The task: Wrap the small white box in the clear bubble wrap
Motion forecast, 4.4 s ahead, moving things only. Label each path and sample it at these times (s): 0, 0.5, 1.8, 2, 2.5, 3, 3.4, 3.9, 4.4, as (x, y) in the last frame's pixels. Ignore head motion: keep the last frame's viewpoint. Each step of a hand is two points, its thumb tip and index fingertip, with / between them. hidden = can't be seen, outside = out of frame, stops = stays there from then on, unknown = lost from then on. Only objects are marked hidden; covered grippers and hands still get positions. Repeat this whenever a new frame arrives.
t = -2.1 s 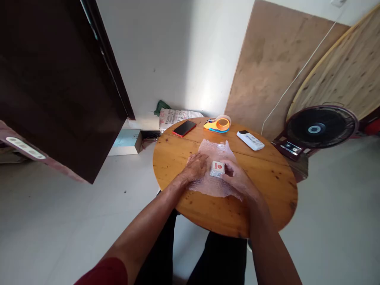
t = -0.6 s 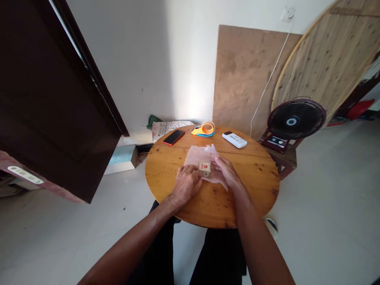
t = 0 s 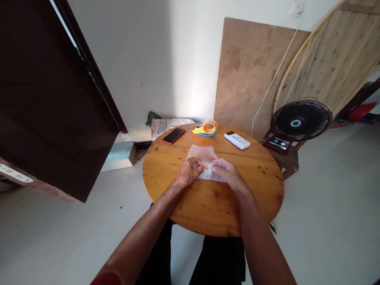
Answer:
left hand: (204, 167)/(201, 167) (209, 168)/(202, 169) (205, 169)/(202, 164) (205, 169)/(202, 163) (199, 166)/(197, 162) (190, 169)/(183, 167) (193, 173)/(184, 172) (196, 169)/(195, 169) (205, 174)/(207, 175)
right hand: (212, 168)/(212, 163) (213, 169)/(214, 169) (213, 165)/(212, 162) (205, 171)/(204, 171) (205, 171)/(202, 171) (206, 171)/(203, 172) (206, 171)/(203, 172) (207, 171)/(203, 171) (208, 172)/(206, 166)

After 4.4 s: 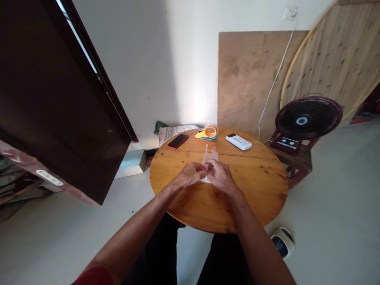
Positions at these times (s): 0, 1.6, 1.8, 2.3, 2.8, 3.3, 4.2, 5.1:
left hand: (205, 174)/(206, 175) (204, 175)/(206, 179) (204, 175)/(206, 178) (207, 177)/(210, 177) (205, 176)/(211, 176) (200, 174)/(203, 168) (209, 172)/(203, 174) (204, 172)/(203, 170)
right hand: (207, 172)/(206, 167) (222, 173)/(223, 175) (220, 173)/(223, 175) (218, 167)/(223, 157) (212, 164)/(224, 153) (209, 174)/(210, 161) (211, 174)/(206, 159) (217, 161)/(214, 161)

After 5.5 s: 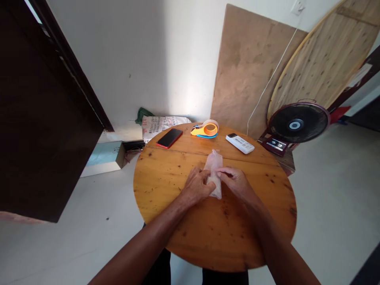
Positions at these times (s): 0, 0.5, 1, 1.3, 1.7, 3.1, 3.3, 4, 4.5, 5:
small white box with red logo: (214, 185) (214, 186) (215, 186) (216, 186) (216, 186) (214, 186) (213, 186) (211, 190) (209, 194) (211, 199)
clear bubble wrap sheet: (214, 174) (214, 175) (215, 175) (215, 175) (215, 175) (215, 174) (213, 177) (212, 187) (209, 192) (211, 197)
left hand: (211, 183)/(213, 177) (212, 181)/(211, 168) (211, 185)/(217, 179) (211, 186)/(217, 179) (211, 185)/(219, 178) (211, 184)/(206, 173) (212, 184)/(204, 164) (215, 187)/(209, 181) (210, 189)/(211, 183) (212, 198)/(213, 187)
right hand: (219, 173)/(213, 172) (219, 171)/(213, 169) (225, 165)/(223, 160) (217, 163)/(218, 162) unknown

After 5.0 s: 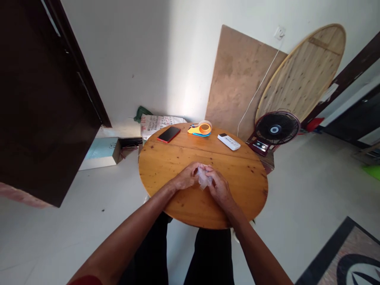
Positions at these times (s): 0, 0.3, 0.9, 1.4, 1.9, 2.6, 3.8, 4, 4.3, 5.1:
left hand: (205, 178)/(206, 170) (208, 177)/(207, 174) (208, 172)/(210, 172) (208, 169)/(206, 169) (206, 168)/(205, 170) (208, 166)/(205, 167) (213, 170)/(206, 157) stops
right hand: (209, 180)/(204, 177) (212, 177)/(209, 176) (213, 179)/(211, 170) (213, 178)/(218, 168) (211, 180)/(209, 172) (212, 176)/(209, 173) (210, 174)/(213, 165) (211, 174)/(213, 165) (212, 174)/(214, 164) (211, 172)/(211, 163)

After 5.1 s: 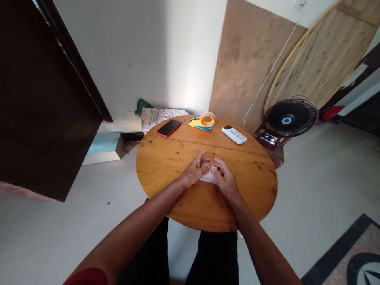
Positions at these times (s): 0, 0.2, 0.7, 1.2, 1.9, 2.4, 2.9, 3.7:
left hand: (213, 166)/(207, 152) (212, 166)/(206, 153) (210, 168)/(203, 154) (210, 169)/(205, 154) (209, 167)/(206, 155) (211, 167)/(206, 155) (212, 169)/(207, 156) (201, 160)/(199, 153)
right hand: (213, 169)/(214, 159) (214, 170)/(214, 159) (216, 169)/(217, 160) (214, 162)/(210, 162) (211, 180)/(206, 171) (213, 179)/(209, 173) (212, 179)/(209, 172) (219, 177)/(220, 168)

